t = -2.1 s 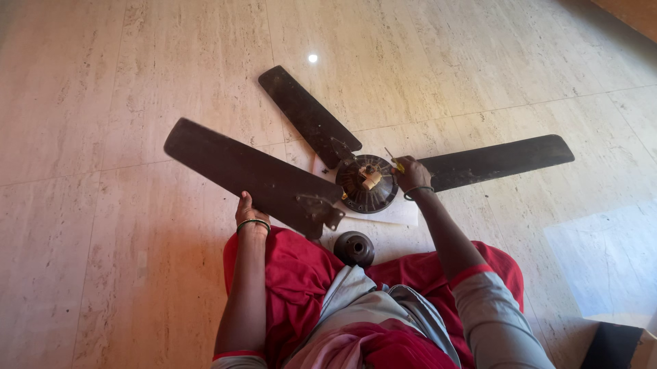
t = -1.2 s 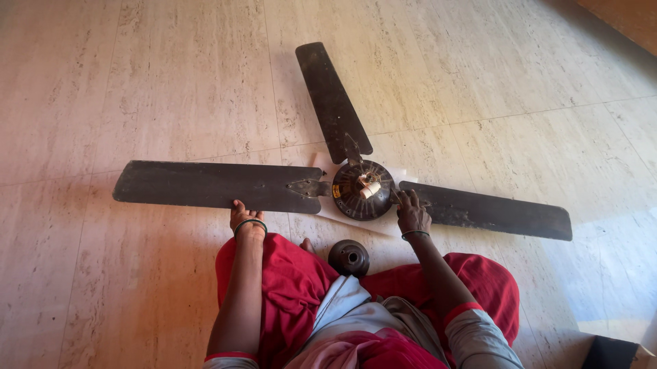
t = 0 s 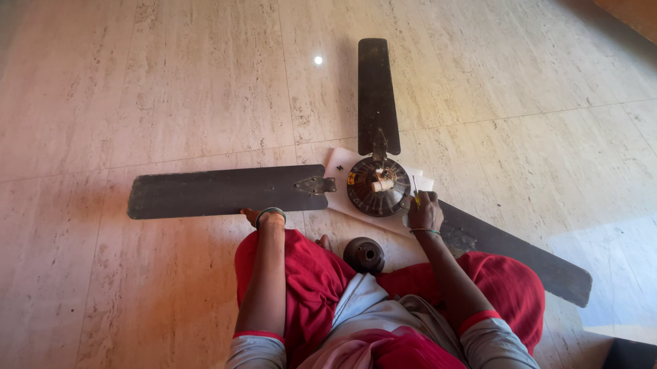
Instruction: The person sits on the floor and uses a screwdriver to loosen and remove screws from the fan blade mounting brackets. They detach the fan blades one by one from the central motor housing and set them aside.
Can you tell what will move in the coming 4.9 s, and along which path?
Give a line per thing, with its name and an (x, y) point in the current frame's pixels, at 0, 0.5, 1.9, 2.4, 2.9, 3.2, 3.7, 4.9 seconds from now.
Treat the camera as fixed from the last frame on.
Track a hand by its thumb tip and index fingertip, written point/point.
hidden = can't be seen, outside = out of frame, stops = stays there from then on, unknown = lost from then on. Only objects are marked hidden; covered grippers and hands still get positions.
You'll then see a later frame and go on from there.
dark brown fan blade: (230, 192) (227, 204) (222, 197) (217, 196) (223, 193) (227, 194) (231, 192) (261, 197)
dark cone-shaped fan canopy: (363, 255) (363, 255) (363, 255) (365, 252) (388, 183) (385, 182) (388, 177) (388, 177)
yellow-handled screwdriver: (416, 195) (336, 164) (405, 205) (376, 252) (407, 172) (403, 167) (470, 207) (439, 197)
left hand: (242, 209)/(250, 203) (243, 219)/(255, 208) (238, 208)/(248, 192) (238, 207)/(244, 201) (242, 211)/(250, 206) (244, 210)/(252, 202) (246, 210)/(252, 208) (267, 206)/(278, 198)
right hand: (409, 196)/(414, 195) (341, 174)/(341, 170) (397, 208)/(393, 216) (368, 265)/(373, 242) (395, 184)/(404, 173) (391, 174)/(399, 160) (458, 206)/(467, 204) (428, 203)/(431, 208)

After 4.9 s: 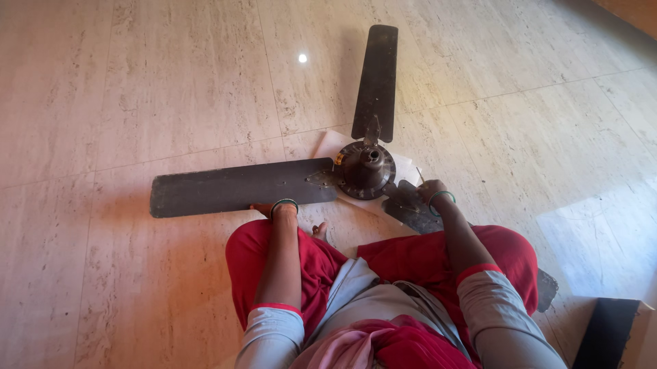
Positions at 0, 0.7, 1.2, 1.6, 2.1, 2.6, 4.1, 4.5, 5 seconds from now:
yellow-handled screwdriver: (422, 179) (413, 175) (408, 162) (340, 150) hidden hidden hidden hidden hidden
left hand: (252, 197)/(263, 189) (258, 187)/(265, 201) (263, 187)/(266, 208) (271, 185)/(266, 213) stops
right hand: (411, 186)/(415, 191) (403, 183)/(402, 182) (396, 164)/(394, 167) (336, 161)/(338, 157) (335, 165)/(338, 163) (336, 172)/(337, 163) stops

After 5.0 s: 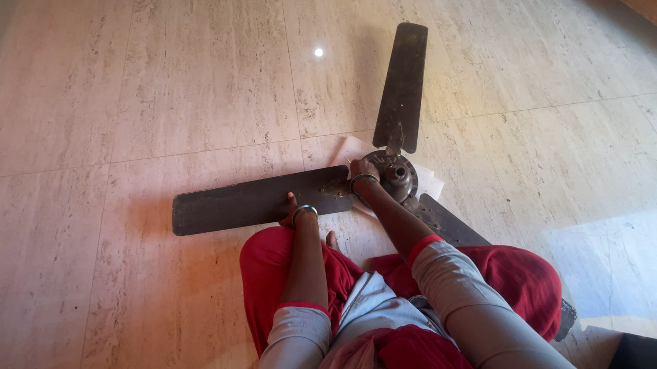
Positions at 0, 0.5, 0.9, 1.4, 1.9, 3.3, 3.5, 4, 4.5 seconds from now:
yellow-handled screwdriver: hidden (378, 170) (367, 175) (363, 175) (351, 178) (349, 180) stops
left hand: (287, 193)/(284, 218) (281, 195)/(286, 215) (280, 197)/(287, 215) (280, 202)/(290, 216) (280, 203)/(291, 215) (283, 200)/(286, 219) (276, 209)/(291, 215) unknown
right hand: (354, 180)/(357, 173) (369, 181)/(369, 176) (365, 187)/(364, 182) (364, 185)/(362, 180) (360, 189)/(359, 184) stops

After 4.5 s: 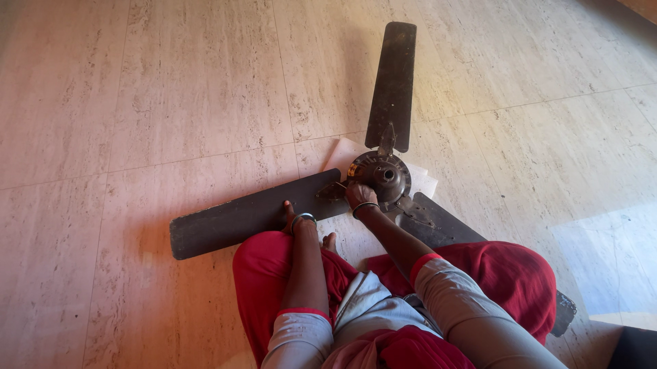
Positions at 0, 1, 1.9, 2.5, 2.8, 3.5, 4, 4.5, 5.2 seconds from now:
yellow-handled screwdriver: (343, 186) (352, 215) (369, 197) (353, 170) stops
right hand: (351, 190)/(354, 188) (337, 213)/(337, 221) (370, 202)/(370, 193) (360, 169)/(355, 164) (361, 168)/(354, 165) (357, 172)/(351, 165) (348, 164)/(347, 157) (345, 161)/(344, 154) (347, 161)/(348, 157)

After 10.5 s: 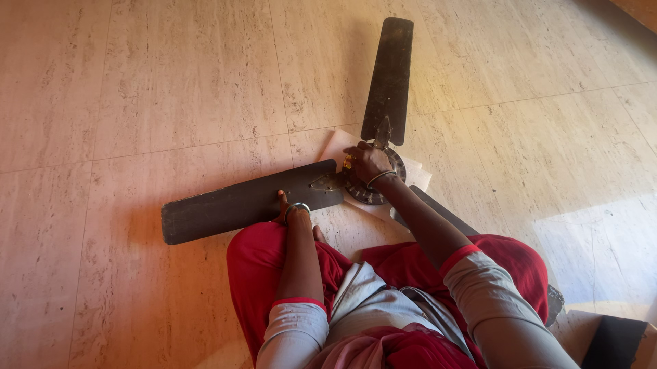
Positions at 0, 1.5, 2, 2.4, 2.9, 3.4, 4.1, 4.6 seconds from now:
left hand: (276, 192)/(273, 219) (262, 205)/(270, 217) (261, 207)/(271, 210) (263, 207)/(272, 207) (264, 206)/(273, 209) (270, 200)/(274, 218) (275, 201)/(279, 223) (279, 198)/(282, 214)

